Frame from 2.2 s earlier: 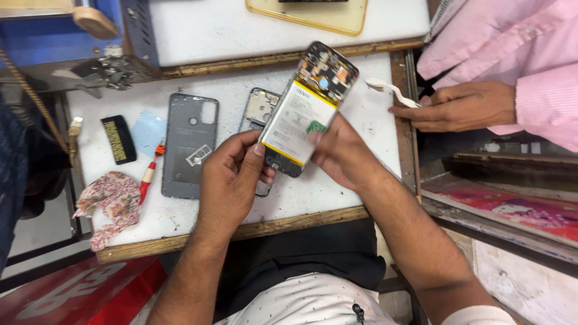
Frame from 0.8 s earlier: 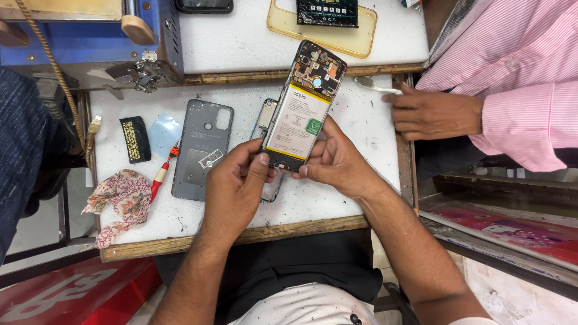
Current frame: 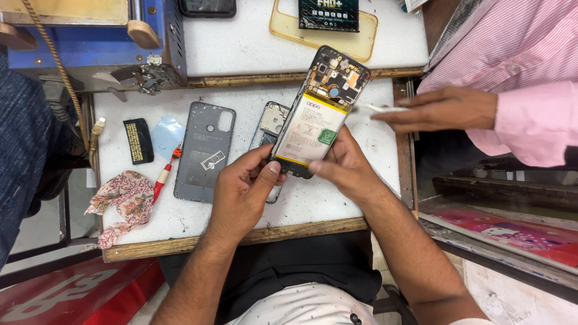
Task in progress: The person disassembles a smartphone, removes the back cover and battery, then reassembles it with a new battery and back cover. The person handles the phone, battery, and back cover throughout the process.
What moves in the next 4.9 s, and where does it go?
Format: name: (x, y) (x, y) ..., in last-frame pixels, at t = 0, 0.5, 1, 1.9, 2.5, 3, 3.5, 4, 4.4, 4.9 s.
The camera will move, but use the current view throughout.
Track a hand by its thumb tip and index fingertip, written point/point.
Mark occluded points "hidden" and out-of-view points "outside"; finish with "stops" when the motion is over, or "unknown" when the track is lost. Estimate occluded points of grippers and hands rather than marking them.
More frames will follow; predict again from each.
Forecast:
opened smartphone with battery: (320, 112) (350, 117) (345, 125) (331, 140) (338, 139) (320, 146) (321, 153) (323, 154) (319, 154) (317, 164)
blue-edged phone midframe: (268, 137) (268, 137) (282, 147) (289, 126) (327, 125) (328, 138) (326, 146) (326, 148) (321, 149) (318, 160)
left hand: (276, 168)/(281, 149) (252, 174)/(235, 147) (245, 167)/(244, 149) (257, 184)/(251, 168) (317, 183)/(318, 168) (293, 127)/(285, 101) (310, 133)/(307, 97) (312, 138)/(313, 108) (308, 136)/(309, 101) (305, 142)/(304, 140)
right hand: (310, 164)/(314, 115) (367, 113)/(341, 89) (360, 118)/(334, 95) (356, 122)/(314, 113) (367, 113)/(316, 102) (357, 112)/(306, 108) (326, 138)/(316, 126) (327, 139)/(317, 131) (341, 129)/(319, 126) (349, 135)/(332, 141)

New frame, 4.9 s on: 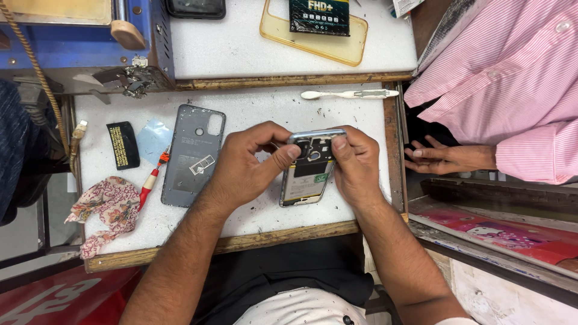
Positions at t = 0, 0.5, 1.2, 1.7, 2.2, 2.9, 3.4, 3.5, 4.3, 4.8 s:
opened smartphone with battery: (308, 170) (312, 172) (314, 151) (338, 191) (350, 185) (355, 158) (354, 163) (358, 166) (334, 193) (333, 194)
blue-edged phone midframe: (309, 168) (313, 169) (314, 145) (341, 196) (350, 189) (358, 152) (357, 159) (360, 163) (334, 193) (333, 194)
left hand: (296, 148)/(295, 146) (303, 158)/(301, 152) (299, 150)/(298, 154) (309, 175)/(303, 182) (330, 189)/(336, 171) (343, 157)/(347, 137) (344, 163)/(347, 145) (339, 169)/(346, 151) (332, 215)/(330, 197) (321, 209)/(328, 192)
right hand: (340, 140)/(324, 147) (350, 138)/(327, 142) (348, 128)/(345, 105) (341, 202)/(346, 187) (355, 196)/(355, 179) (362, 162)/(368, 143) (353, 169)/(364, 152) (352, 171)/(363, 153) (339, 210)/(343, 203) (339, 216)/(342, 205)

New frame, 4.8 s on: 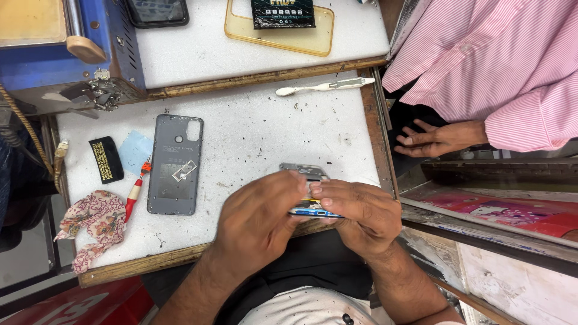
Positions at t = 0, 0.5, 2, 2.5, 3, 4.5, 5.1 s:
opened smartphone with battery: (312, 192) (303, 185) (233, 160) (233, 162) (236, 154) (331, 175) (332, 173)
blue-edged phone midframe: (312, 192) (303, 185) (233, 157) (233, 159) (236, 151) (333, 174) (334, 172)
left hand: (301, 210)/(303, 192) (297, 191)/(290, 174) (248, 168)/(221, 151) (231, 167)/(203, 142) (268, 165)/(220, 136) (311, 181)/(326, 161) (313, 177)/(324, 162)
right hand: (321, 214)/(323, 203) (317, 182)/(319, 156) (265, 186)/(277, 141) (283, 180)/(283, 159) (274, 173)/(275, 155) (336, 177)/(344, 166) (338, 177)/(354, 171)

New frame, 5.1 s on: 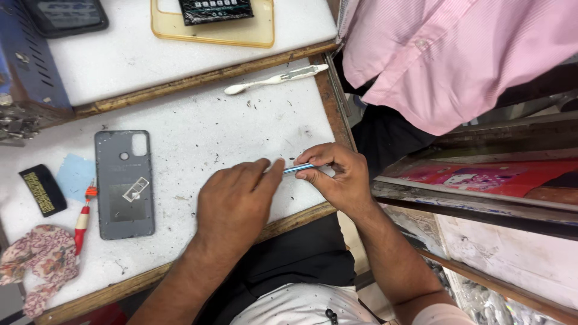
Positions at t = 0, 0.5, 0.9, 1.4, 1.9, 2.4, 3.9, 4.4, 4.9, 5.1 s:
opened smartphone with battery: (291, 170) (252, 182) (239, 185) (236, 186) (240, 187) (229, 202) (203, 147) (207, 147) (213, 149) (218, 148)
blue-edged phone midframe: (293, 169) (252, 180) (238, 182) (235, 184) (239, 185) hidden hidden hidden hidden hidden
left hand: (271, 178)/(278, 161) (237, 187)/(236, 173) (226, 188)/(223, 175) (228, 199)/(215, 182) (213, 204)/(210, 189) (217, 199)/(192, 160) (211, 189)/(221, 179) (214, 189)/(220, 171) (221, 189)/(230, 179) (222, 191)/(231, 179)
right hand: (299, 173)/(313, 164) (264, 182)/(267, 174) (251, 195)/(247, 167) (254, 189)/(258, 174) (250, 187)/(254, 174) (241, 193)/(241, 184) (226, 132)/(188, 96) (230, 128)/(194, 93) (233, 133)/(204, 94) (239, 132)/(208, 93)

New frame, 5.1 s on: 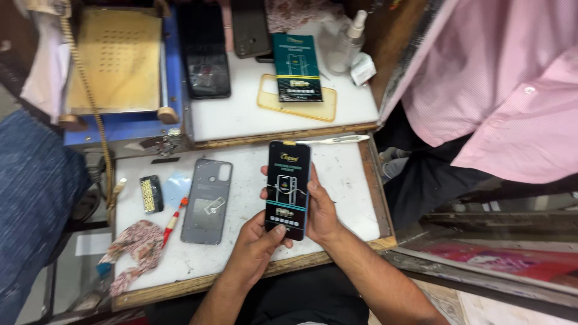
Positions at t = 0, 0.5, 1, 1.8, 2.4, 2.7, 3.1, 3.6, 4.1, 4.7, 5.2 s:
opened smartphone with battery: (287, 190) (289, 189) (293, 190) (299, 186) (289, 178) (288, 178) (303, 166) (309, 170) (308, 171) (309, 167) (304, 178)
gold braided charging cable: (117, 190) (117, 190) (117, 190) (117, 190) (117, 190) (117, 190) (117, 190) (101, 191) (236, 248) (266, 220) (260, 219)
left hand: (282, 226)/(289, 218) (289, 226)/(291, 221) (282, 192)/(270, 187) (291, 235)/(291, 226) (267, 227)/(265, 211) (270, 224)/(268, 209) (135, 213)/(125, 201) (116, 203)/(109, 200) (246, 252)/(243, 231) (279, 218)/(281, 209) (284, 215)/(275, 194)
right hand: (311, 178)/(289, 150) (313, 179)/(292, 148) (318, 179)/(282, 162) (319, 180)/(291, 161) (300, 181)/(297, 165) (287, 195)/(295, 165) (300, 183)/(307, 156) (309, 183)/(310, 158) (309, 183)/(309, 161) (305, 184)/(312, 159) (303, 196)/(307, 170)

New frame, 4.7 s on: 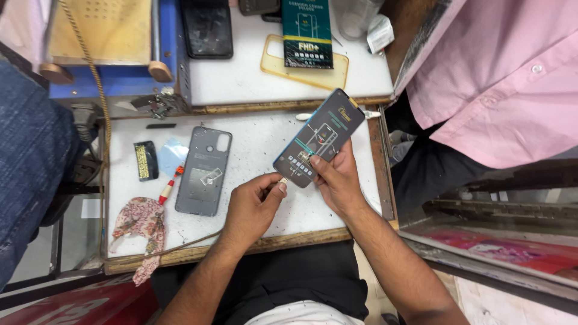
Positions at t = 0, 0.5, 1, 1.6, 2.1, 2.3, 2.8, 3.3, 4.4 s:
opened smartphone with battery: (319, 138) (312, 148) (300, 172) (275, 174) (288, 179) (285, 183) (286, 179) (276, 165) (296, 210)
blue-edged phone midframe: hidden hidden (300, 172) (280, 171) (293, 176) (292, 181) (291, 175) (281, 162) (300, 207)
gold braided charging cable: (269, 190) (264, 188) (197, 233) (175, 223) hidden hidden hidden hidden hidden
green FHD+ screen package: (307, 30) (307, 30) (307, 30) (307, 30) (307, 30) (307, 30) (304, 22) (316, 8) (276, 228)
left hand: (283, 188)/(285, 179) (289, 185)/(281, 163) (272, 196)/(270, 180) (249, 195)/(255, 181) (265, 197)/(250, 168) (259, 201)/(259, 191) (265, 193)/(266, 186) (256, 186)/(254, 175) (278, 225)/(272, 214)
right hand: (313, 156)/(323, 130) (310, 168)/(316, 141) (325, 161)/(314, 143) (336, 160)/(303, 133) (317, 163)/(321, 123) (317, 172)/(319, 129) (324, 75)/(303, 44) (367, 71)/(364, 51) (335, 206)/(336, 174)

